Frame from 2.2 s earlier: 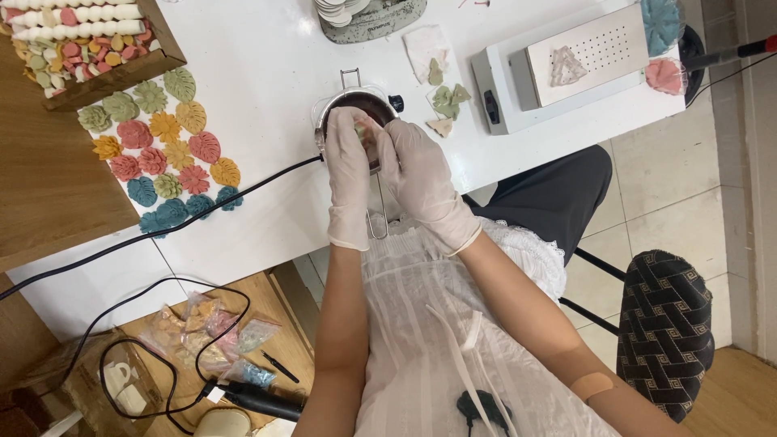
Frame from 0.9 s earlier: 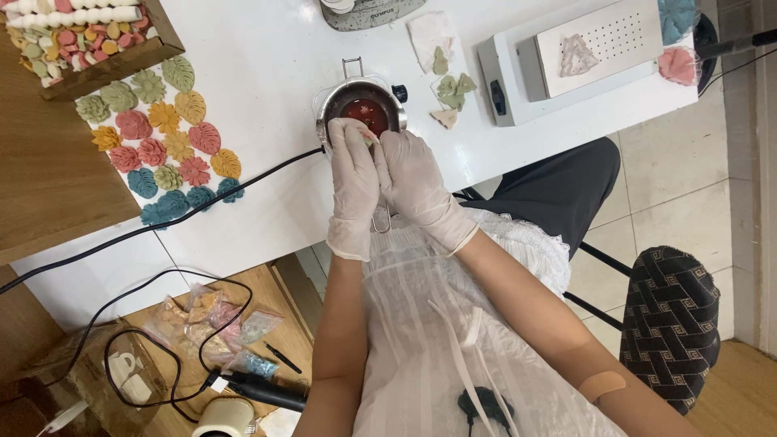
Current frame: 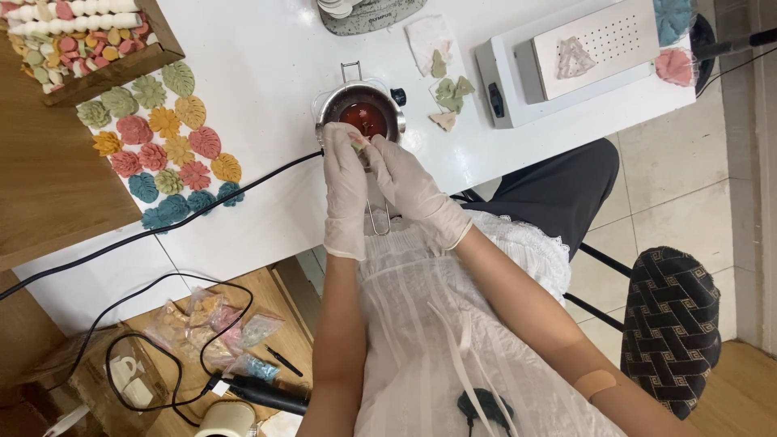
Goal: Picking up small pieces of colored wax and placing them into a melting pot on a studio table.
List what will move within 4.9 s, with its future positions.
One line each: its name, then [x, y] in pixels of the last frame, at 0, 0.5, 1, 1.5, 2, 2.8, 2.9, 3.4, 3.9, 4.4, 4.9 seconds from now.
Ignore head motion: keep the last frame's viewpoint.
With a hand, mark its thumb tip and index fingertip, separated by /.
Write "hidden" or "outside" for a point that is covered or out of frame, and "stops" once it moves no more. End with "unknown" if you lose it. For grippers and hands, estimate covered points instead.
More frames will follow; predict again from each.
pink and green wax piece: [358, 142] [347, 141] [337, 154] [341, 147] [352, 138] [362, 136] [361, 134] [362, 138] [365, 142] stops
small thin scraping blade: hidden [379, 127] [381, 136] [379, 138] [385, 126] [377, 132] [374, 131] [375, 138] [375, 142] stops
left hand: [341, 131]/[358, 138] [327, 117]/[336, 130] [323, 134]/[350, 98] [322, 127]/[347, 116] [330, 119]/[351, 115] [342, 116]/[360, 127] [338, 116]/[364, 126] [337, 119]/[359, 129] [338, 121]/[361, 133] stops
right hand: [370, 153]/[372, 154] [387, 136]/[384, 133] [389, 144]/[390, 150] [385, 148]/[393, 159] [392, 142]/[395, 150] [386, 144]/[390, 156] [384, 145]/[389, 153] [379, 147]/[383, 146] [377, 151]/[385, 153] [375, 158]/[382, 158] [372, 159]/[379, 159]

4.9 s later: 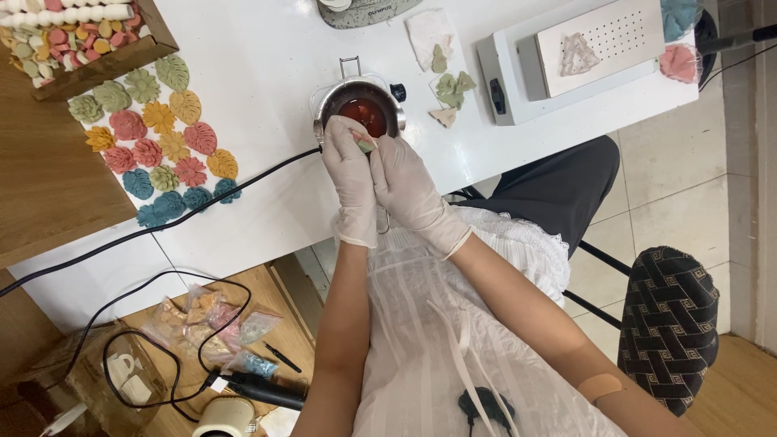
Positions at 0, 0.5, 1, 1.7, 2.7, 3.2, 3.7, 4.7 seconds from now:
pink and green wax piece: [364, 143] [348, 135] [357, 133] [364, 142] [353, 138] [342, 136] [346, 145] [363, 140]
left hand: [339, 122]/[361, 135] [332, 121]/[344, 129] [332, 109]/[360, 123] [341, 113]/[354, 134] [335, 114]/[349, 129] [321, 115]/[346, 121] [337, 126]/[348, 132] [347, 130]/[363, 132]

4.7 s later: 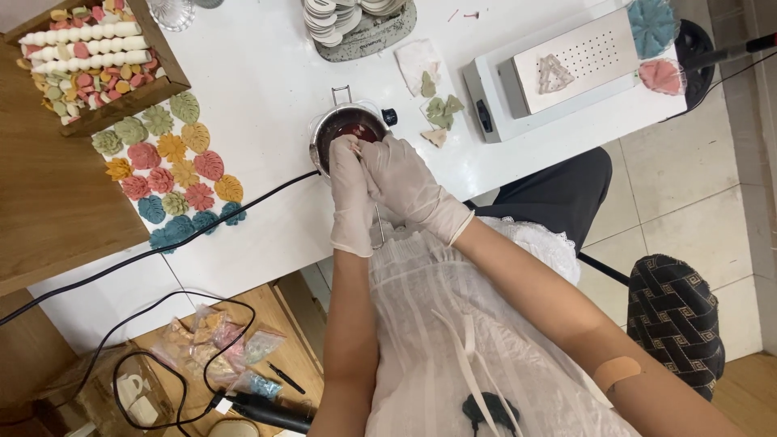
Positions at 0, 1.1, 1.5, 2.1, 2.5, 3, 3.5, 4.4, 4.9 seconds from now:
pink and green wax piece: [358, 149] [353, 149] [349, 149] [336, 142] [344, 147] [350, 146] [355, 144] [359, 155] [348, 162]
left hand: [343, 140]/[358, 142] [339, 139]/[351, 144] [339, 134]/[351, 141] [350, 130]/[353, 134] [324, 126]/[344, 141] [334, 129]/[346, 145] [340, 132]/[347, 149] [338, 145]/[356, 154] [337, 148]/[344, 162]
right hand: [365, 168]/[365, 150] [358, 161]/[358, 158] [362, 160]/[369, 164] [371, 158]/[385, 156] [362, 161]/[375, 155] [368, 165]/[374, 159] stops

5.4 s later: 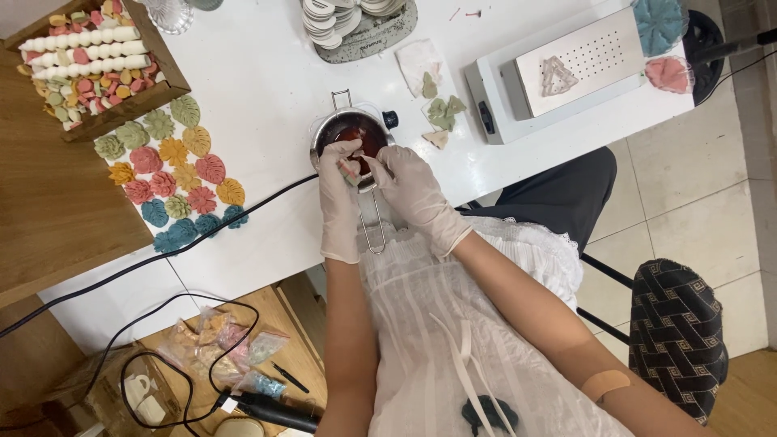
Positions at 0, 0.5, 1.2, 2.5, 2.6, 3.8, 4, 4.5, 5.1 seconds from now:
pink and green wax piece: [350, 170] [337, 156] [343, 150] [344, 169] [344, 172] [351, 156] [348, 155] [354, 161] [342, 158]
small thin scraping blade: [367, 158] [369, 152] [360, 150] [351, 168] [351, 169] [356, 161] stops
left hand: [338, 146]/[351, 150] [329, 147]/[340, 138] [329, 144]/[341, 134] [314, 143]/[334, 154] [312, 141]/[334, 159] [328, 141]/[360, 153] [323, 141]/[353, 152] [349, 146]/[351, 151] [330, 142]/[343, 153]
right hand: [371, 165]/[381, 161] [375, 162]/[381, 157] [373, 158]/[375, 166] [358, 176]/[367, 179] [357, 177]/[366, 179] [361, 178]/[369, 174] [362, 177]/[370, 173] [359, 178]/[369, 177] [362, 181]/[370, 181]

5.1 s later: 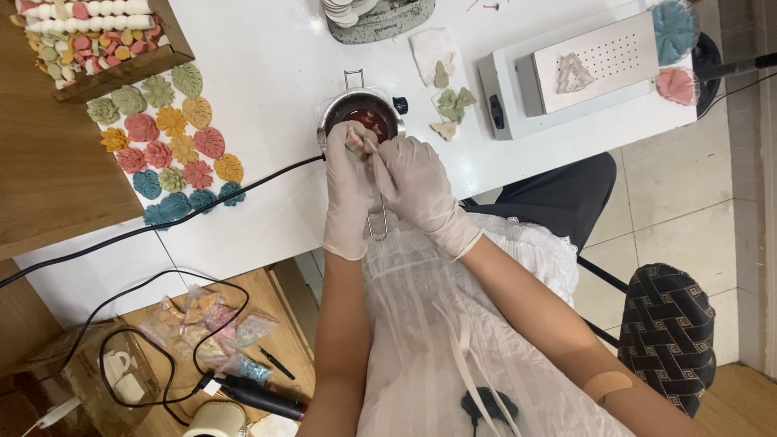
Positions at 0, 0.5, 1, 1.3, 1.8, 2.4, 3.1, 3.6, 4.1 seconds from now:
left hand: [343, 123]/[356, 136] [375, 149]/[376, 132] [349, 133]/[361, 142] [348, 129]/[357, 137] [339, 124]/[362, 128] [343, 125]/[358, 137] [350, 129]/[348, 150] [351, 126]/[354, 146] [331, 120]/[368, 139]
right hand: [375, 164]/[384, 166] [374, 156]/[378, 147] [370, 160]/[377, 159] [379, 152]/[383, 164] [381, 152]/[382, 146] [372, 163]/[375, 158] [370, 172]/[374, 164] [370, 163]/[376, 161] [372, 158]/[370, 147]

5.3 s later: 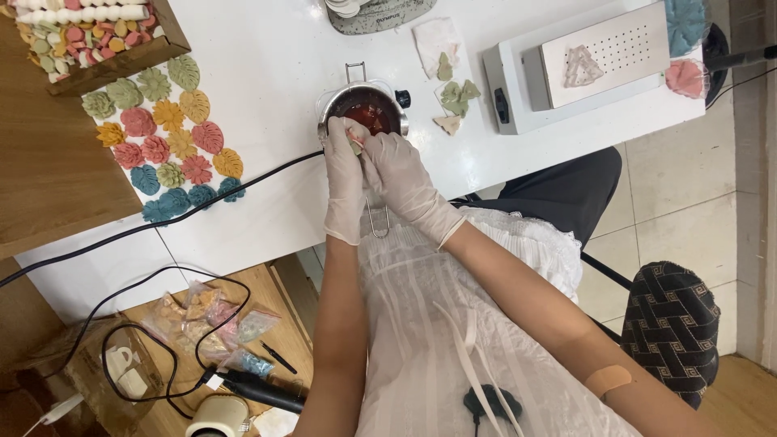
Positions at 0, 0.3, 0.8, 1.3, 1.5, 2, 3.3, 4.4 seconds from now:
small thin scraping blade: [359, 143] [359, 137] [354, 141] [357, 140] [355, 140] [359, 143] [359, 142] [375, 131]
left hand: [334, 115]/[351, 139] [331, 114]/[340, 142] [334, 112]/[342, 141] [335, 110]/[345, 136] [330, 111]/[344, 138] [332, 112]/[345, 140] [337, 102]/[352, 131] [352, 99]/[363, 129]
right hand: [366, 156]/[369, 151] [365, 148]/[366, 150] [360, 152]/[362, 149] [360, 150]/[364, 149] [359, 153]/[361, 147] [363, 155]/[366, 147] [367, 150]/[368, 146] [377, 140]/[384, 136]

